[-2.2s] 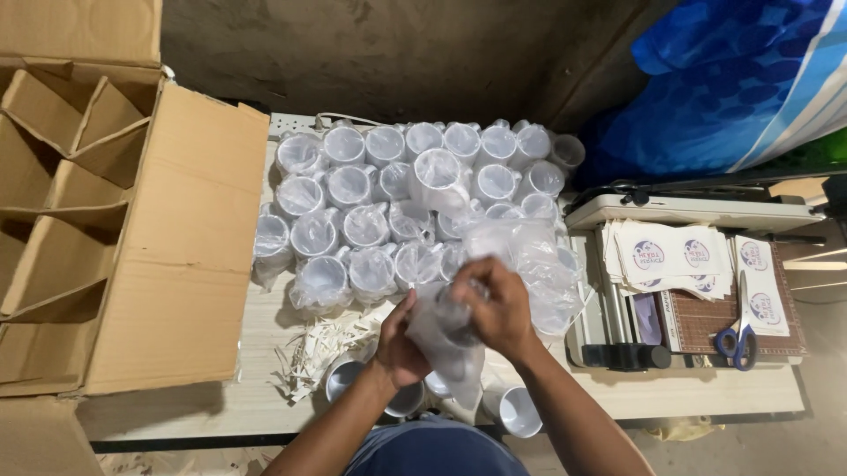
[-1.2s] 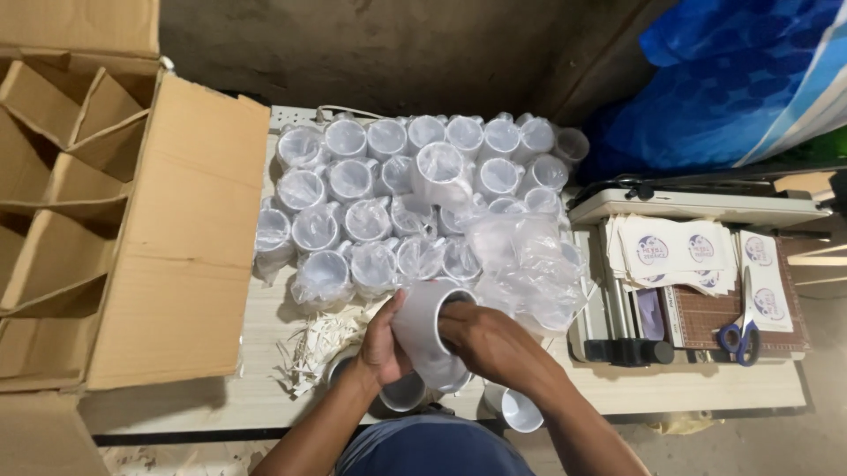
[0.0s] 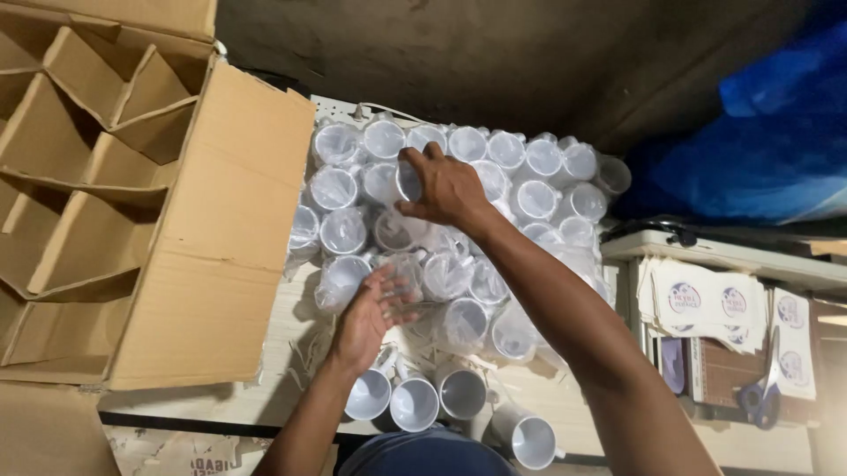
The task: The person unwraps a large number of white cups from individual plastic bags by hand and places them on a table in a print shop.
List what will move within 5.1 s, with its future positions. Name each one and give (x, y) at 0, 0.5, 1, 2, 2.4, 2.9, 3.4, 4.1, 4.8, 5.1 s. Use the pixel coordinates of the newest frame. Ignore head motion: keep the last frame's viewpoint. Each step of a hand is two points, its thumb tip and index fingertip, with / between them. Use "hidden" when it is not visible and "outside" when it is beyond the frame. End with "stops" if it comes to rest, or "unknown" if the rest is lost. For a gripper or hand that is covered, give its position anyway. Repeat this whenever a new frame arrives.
white mug in clear plastic bag: (414, 182) (409, 185) (417, 191) (443, 188) stops
clear plastic bag: hidden hidden hidden (552, 324) (582, 307) (604, 333) (687, 309) (688, 328) (670, 328) (639, 314)
pile of clear plastic bags: (572, 271) (572, 271) (572, 271) (572, 271) (579, 304) (616, 346) (709, 328) (720, 368) (736, 413) (732, 407)
left hand: (371, 283)/(391, 266) (378, 287)/(397, 276) (381, 290)/(400, 279) (528, 357)/(541, 331) (579, 364)/(600, 337) (575, 362)/(604, 298) (617, 324)/(669, 297) (623, 356)/(637, 313) (670, 313)/(664, 283) (608, 278)/(603, 264)
right hand: (399, 209)/(404, 153) (399, 206)/(406, 152) (410, 167)/(420, 140) (574, 367)/(570, 352) (557, 290)/(564, 269) (583, 318)/(575, 303) (682, 327)/(683, 317) (767, 340)/(774, 334) (681, 355)/(675, 344) (690, 340)/(681, 344)

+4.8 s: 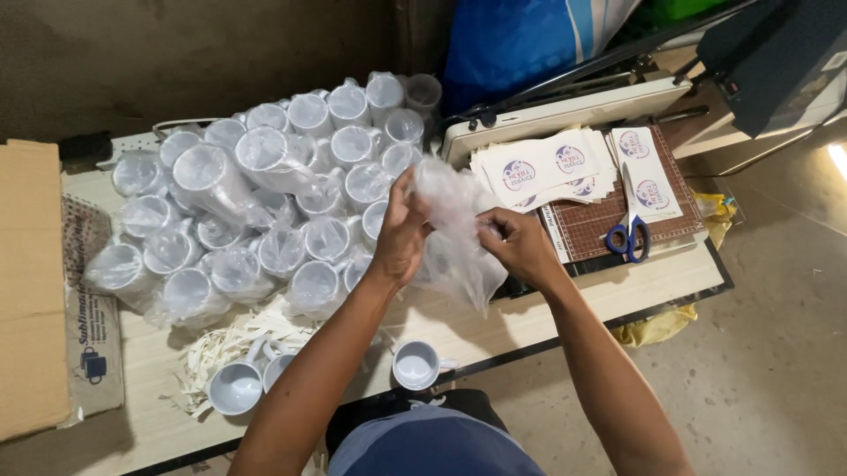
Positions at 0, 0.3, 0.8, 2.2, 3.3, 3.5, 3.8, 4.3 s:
white mug: (416, 364) (416, 364) (416, 364) (416, 364) (414, 348) (432, 336) (437, 297) (393, 267)
clear plastic bag: (450, 212) (429, 211) (419, 220) (327, 240) (354, 253) (358, 275) (384, 281) (390, 263)
left hand: (425, 197)/(421, 173) (375, 191)/(376, 181) (361, 213)/(375, 204) (272, 276)/(286, 255) (315, 281)/(314, 221) (329, 302)/(334, 243) (368, 325)/(374, 259) (408, 332)/(438, 291)
right hand: (478, 231)/(474, 224) (485, 215)/(487, 222) (470, 207)/(458, 207) (361, 285)/(365, 222) (423, 380)/(409, 326) (434, 366)/(440, 300) (435, 340)/(474, 272) (401, 328)/(414, 284)

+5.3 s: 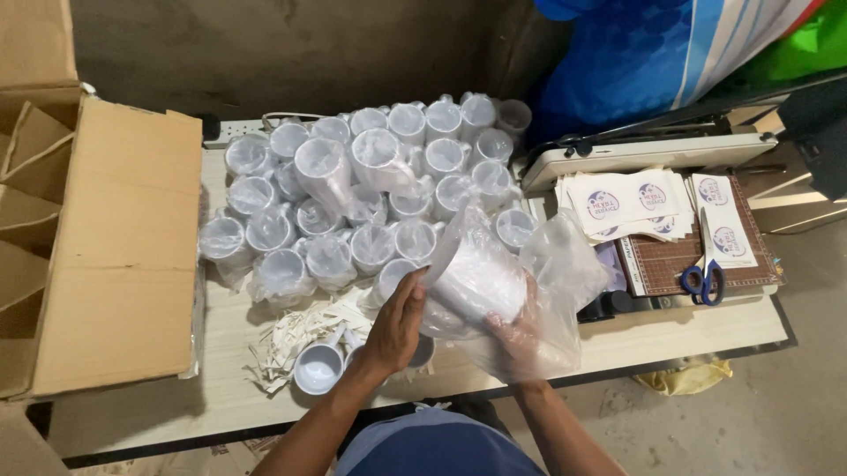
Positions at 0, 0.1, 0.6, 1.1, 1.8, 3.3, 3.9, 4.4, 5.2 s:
white mug: (476, 278) (472, 278) (434, 269) (391, 267) (406, 274) (455, 226) (480, 159) stops
white mug: (421, 350) (421, 350) (421, 350) (421, 350) (421, 350) (421, 350) (421, 350) (421, 350) (475, 263)
white mug: (360, 362) (360, 362) (360, 362) (360, 362) (360, 362) (360, 362) (360, 362) (367, 367) (401, 288)
clear plastic bag: (492, 294) (490, 294) (453, 282) (412, 259) (408, 265) (451, 238) (478, 181) (474, 173) (474, 173)
left hand: (414, 287)/(426, 263) (415, 294)/(424, 277) (410, 258)/(409, 246) (349, 247)/(389, 250) (384, 256)/(421, 255) (400, 262)/(416, 246) (385, 281)/(397, 275) (383, 378)/(378, 333) (415, 328)/(411, 259)
right hand: (490, 320)/(511, 267) (481, 315)/(513, 267) (429, 287)/(472, 245) (423, 301)/(422, 291) (417, 221)/(423, 221) (447, 238)/(485, 192) (457, 176)/(483, 130) (419, 338)/(414, 293) (473, 293)/(483, 229)

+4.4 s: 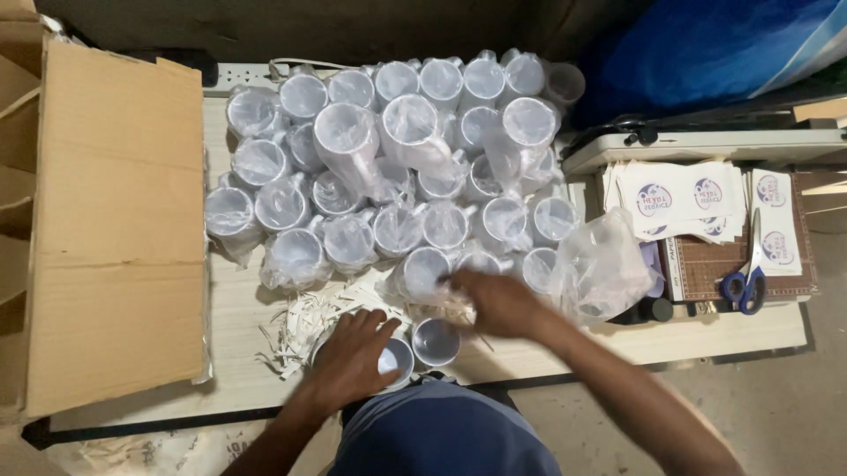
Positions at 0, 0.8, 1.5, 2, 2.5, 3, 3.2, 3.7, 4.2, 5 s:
white mug: (435, 341) (517, 261) (513, 241) (519, 245) stops
white mug: (390, 362) (434, 284) (455, 238) stops
white mug: (323, 352) (323, 352) (323, 352) (330, 357) (313, 352) (382, 228) (380, 227) (365, 223) stops
clear plastic bag: hidden hidden hidden hidden hidden hidden hidden hidden (626, 301) (635, 236)
pile of clear plastic bags: (601, 268) (601, 268) (601, 268) (601, 268) (601, 268) (601, 268) (601, 268) (601, 268) (608, 302) (604, 231)
left hand: (405, 371)/(398, 321) (443, 324)/(445, 251) (459, 281)/(458, 200) (351, 385)/(330, 313) (349, 371)/(317, 306) (395, 257)/(376, 189) (387, 260)/(374, 189) (471, 316)/(476, 290) (591, 321)/(602, 286) (592, 262)/(607, 203)
right hand: (445, 333)/(440, 281) (509, 291)/(527, 220) (503, 276)/(510, 205) (400, 340)/(394, 314) (367, 321)/(344, 293) (442, 337)/(440, 296) (457, 337)/(457, 300) (558, 326)/(596, 305) (662, 306)/(681, 292) (689, 253)/(687, 248)

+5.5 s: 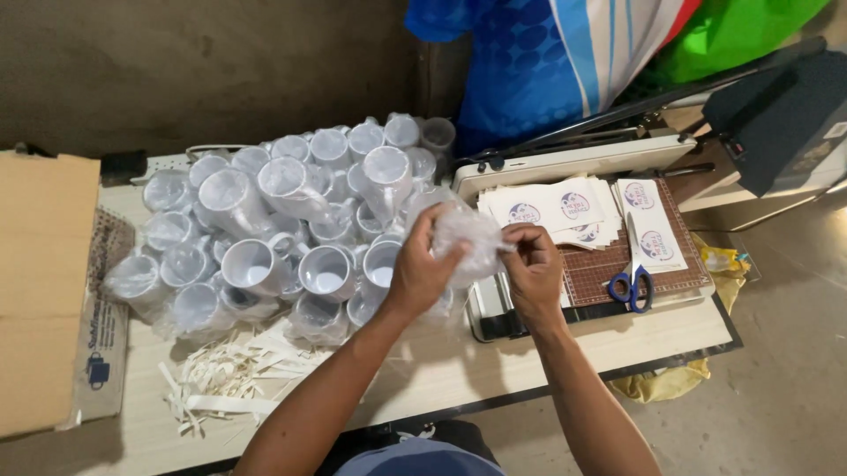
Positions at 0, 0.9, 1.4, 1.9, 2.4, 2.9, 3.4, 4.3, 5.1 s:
white mug: (251, 267) (251, 267) (252, 267) (253, 267) (254, 267) (280, 192) (206, 257) (250, 254) (255, 260)
clear plastic bag: (467, 242) (362, 207) (245, 258) (176, 247) (119, 258) (128, 251) (140, 266) (206, 251) (239, 260)
pile of clear plastic bags: (463, 246) (426, 220) (447, 235) stops
left hand: (472, 248)/(451, 210) (298, 212)/(303, 205) (229, 256)/(200, 241) (126, 280)/(137, 277) (76, 305)/(46, 243) (85, 298)/(59, 227) (137, 288)/(115, 220) (243, 309)/(254, 283) (184, 296)/(180, 252)
right hand: (504, 244)/(508, 239) (431, 197)/(427, 203) (271, 261)/(273, 252) (248, 237)/(192, 189) (245, 293)/(228, 235) (251, 218)/(291, 165) (194, 287)/(211, 220) (260, 265)/(278, 240) (249, 263)/(246, 250)

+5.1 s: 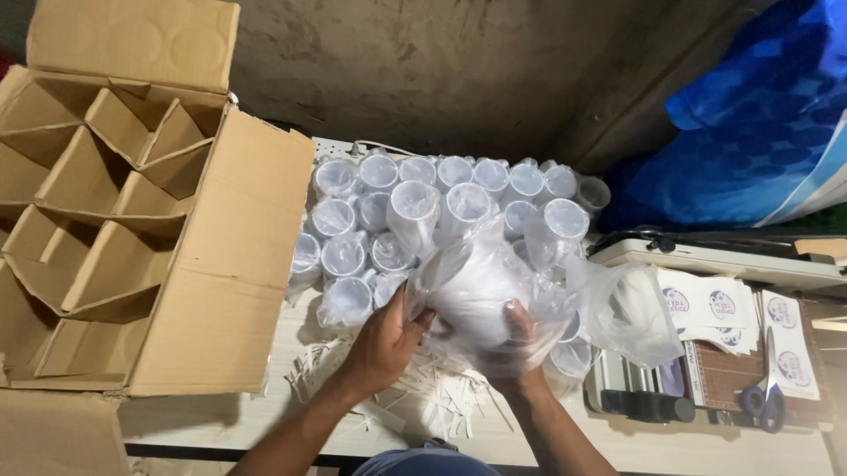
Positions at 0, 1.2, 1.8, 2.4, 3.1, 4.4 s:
white mug: (476, 294) (404, 317) (426, 341) (401, 318) (339, 228) (433, 243)
clear plastic bag: (483, 297) (421, 296) (424, 335) (398, 318) (339, 232) (439, 249)
left hand: (431, 320)/(419, 270) (370, 300)/(407, 287) (391, 303)/(442, 307) (377, 305)/(407, 302) (322, 244)/(333, 233) (623, 377)/(655, 338)
right hand: (515, 311)/(465, 280) (503, 347)/(535, 238) (448, 302)/(450, 300) (395, 344)/(421, 278) (336, 250)/(333, 206) (645, 308)/(638, 306)

